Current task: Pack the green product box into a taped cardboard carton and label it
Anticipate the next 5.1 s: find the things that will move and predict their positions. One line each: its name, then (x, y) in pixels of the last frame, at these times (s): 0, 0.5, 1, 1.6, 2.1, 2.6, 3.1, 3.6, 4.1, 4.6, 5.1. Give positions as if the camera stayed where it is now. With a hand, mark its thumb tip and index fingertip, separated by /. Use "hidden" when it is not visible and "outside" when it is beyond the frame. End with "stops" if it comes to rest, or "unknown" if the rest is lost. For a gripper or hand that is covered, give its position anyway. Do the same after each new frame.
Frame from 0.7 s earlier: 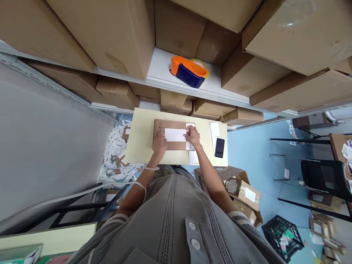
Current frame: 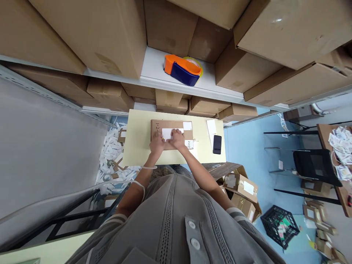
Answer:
flat brown cardboard carton with handwriting: (172, 134) (172, 134) (172, 134) (171, 135) (189, 140) (239, 185) (237, 200) (235, 193) (238, 196) (240, 197) (239, 201)
white shipping label: (171, 133) (171, 135) (170, 135) (172, 135) (188, 140) (237, 183) (236, 199) (234, 193) (237, 197) stops
left hand: (163, 140)/(163, 137) (162, 140)/(162, 136) (160, 140)/(157, 136) (154, 141)/(151, 136) (171, 146)/(168, 140) (227, 183)/(222, 173) (232, 194)/(228, 188) unknown
right hand: (169, 140)/(172, 136) (163, 132)/(167, 130) (168, 128)/(171, 129) (189, 138)/(189, 135) (213, 149)/(211, 145) (260, 206)/(254, 200) (245, 215)/(246, 217) (242, 207)/(243, 208) (238, 211)/(238, 211) (244, 209)/(245, 207) (229, 174)/(231, 166)

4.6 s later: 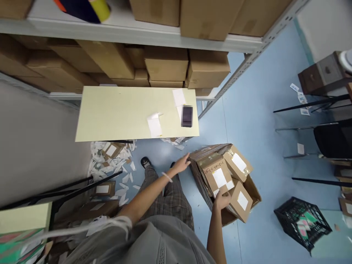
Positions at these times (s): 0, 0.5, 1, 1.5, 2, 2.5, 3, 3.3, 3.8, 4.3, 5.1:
green product box with pink picture: hidden outside outside outside outside outside outside outside outside outside (108, 102)
left hand: (191, 162)/(190, 154) (25, 176)/(21, 167) outside outside outside outside outside outside outside outside (90, 109)/(109, 103)
right hand: (221, 190)/(225, 188) (173, 137)/(181, 129) (41, 196)/(48, 181) (51, 216)/(54, 203) outside outside outside outside outside outside/(5, 171) (96, 109)/(106, 110)

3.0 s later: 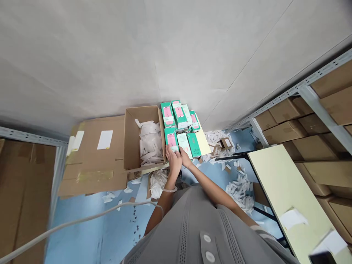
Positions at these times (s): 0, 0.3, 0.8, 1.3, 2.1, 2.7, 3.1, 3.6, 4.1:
green product box with pink picture: (172, 140) (174, 140) (215, 142) (295, 175) (348, 212) (303, 194) (313, 195) (303, 197) (304, 198)
left hand: (177, 152)/(169, 144) (174, 151)/(168, 144) (214, 152)/(211, 141) (301, 192)/(283, 168) (350, 212)/(340, 208) (309, 197)/(307, 189) (328, 195)/(321, 188) (324, 198)/(310, 195) (322, 198)/(310, 195)
right hand: (175, 151)/(175, 146) (178, 150)/(176, 145) (222, 157)/(217, 147) (309, 199)/(305, 186) (349, 213)/(336, 209) (309, 197)/(307, 193) (332, 202)/(315, 201) (313, 202)/(310, 198) (313, 201)/(310, 198)

